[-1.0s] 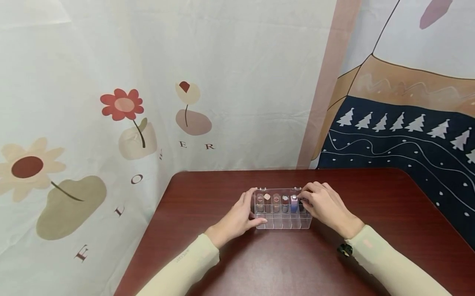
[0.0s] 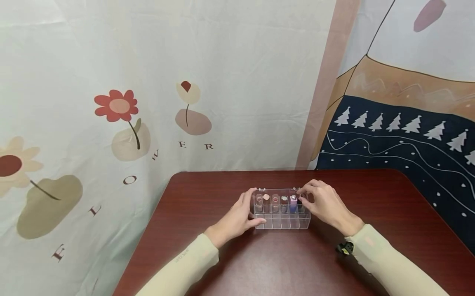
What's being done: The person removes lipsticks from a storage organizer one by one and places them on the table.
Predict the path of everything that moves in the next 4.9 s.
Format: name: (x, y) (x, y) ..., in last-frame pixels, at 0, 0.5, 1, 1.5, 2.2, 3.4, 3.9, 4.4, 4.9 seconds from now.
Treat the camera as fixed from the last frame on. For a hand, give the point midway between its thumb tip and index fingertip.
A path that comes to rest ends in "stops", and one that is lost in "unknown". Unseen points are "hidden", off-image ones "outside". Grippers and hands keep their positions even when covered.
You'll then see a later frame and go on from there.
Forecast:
black lipstick: (300, 204) (299, 202) (300, 202) (301, 198) (307, 189) (331, 184) (339, 184) (340, 189) (338, 194)
right hand: (294, 198) (294, 197) (294, 194) (297, 191) (303, 184) (331, 176) (338, 177) (337, 183) (336, 188)

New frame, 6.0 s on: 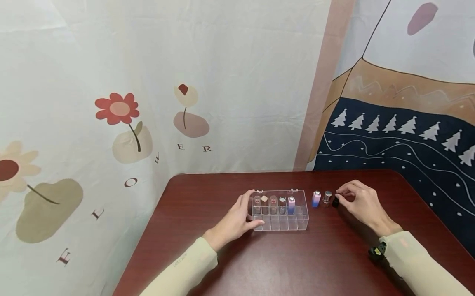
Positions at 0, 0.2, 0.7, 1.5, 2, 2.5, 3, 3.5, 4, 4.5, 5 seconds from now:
right hand: (332, 196) (332, 195) (331, 193) (322, 190) (310, 193) (299, 195) (288, 200) stops

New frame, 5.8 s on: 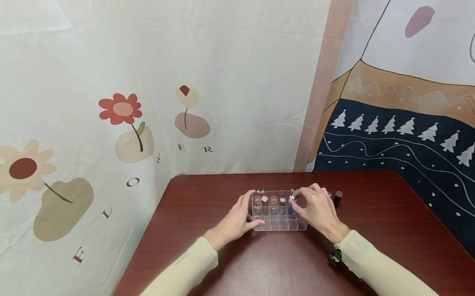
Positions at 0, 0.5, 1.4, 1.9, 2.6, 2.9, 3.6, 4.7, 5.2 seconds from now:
pink and blue gradient lipstick: (291, 204) (291, 202) (292, 200) (294, 198) (298, 195) (301, 192) (314, 185) (343, 179) (349, 182)
right hand: (287, 200) (287, 198) (288, 196) (290, 195) (294, 191) (297, 189) (311, 181) (340, 175) (347, 178)

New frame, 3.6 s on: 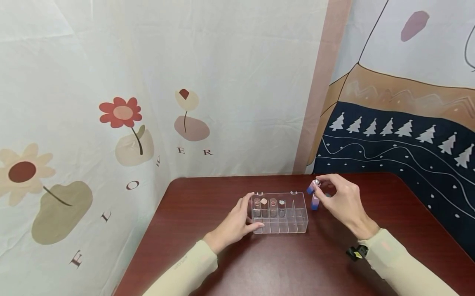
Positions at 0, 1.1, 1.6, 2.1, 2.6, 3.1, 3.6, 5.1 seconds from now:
pink and blue gradient lipstick: (313, 187) (342, 181) (348, 183) (350, 191) (349, 198) (347, 200) (347, 200) hidden
right hand: (310, 183) (339, 177) (346, 180) (348, 188) (345, 194) (344, 196) (342, 196) (316, 195)

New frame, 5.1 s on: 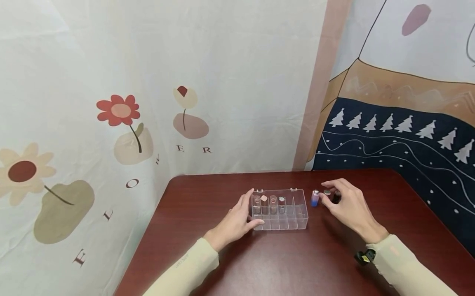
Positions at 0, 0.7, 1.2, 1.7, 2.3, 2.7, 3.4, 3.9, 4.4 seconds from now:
right hand: (316, 192) (293, 195) (280, 199) (276, 201) stops

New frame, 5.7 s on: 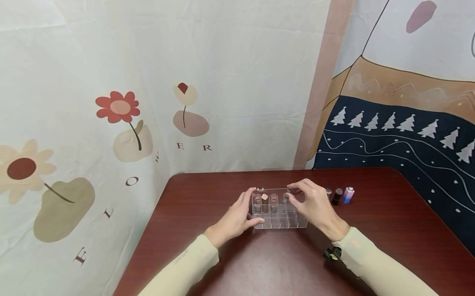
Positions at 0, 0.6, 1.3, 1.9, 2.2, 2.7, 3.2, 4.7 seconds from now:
clear lipstick with silver top: (286, 199) (292, 197) (298, 194) (305, 193) (310, 193) (316, 197) (317, 201) (318, 206)
right hand: (282, 192) (288, 191) (295, 189) (303, 188) (308, 187) (313, 192) (312, 196) (313, 203)

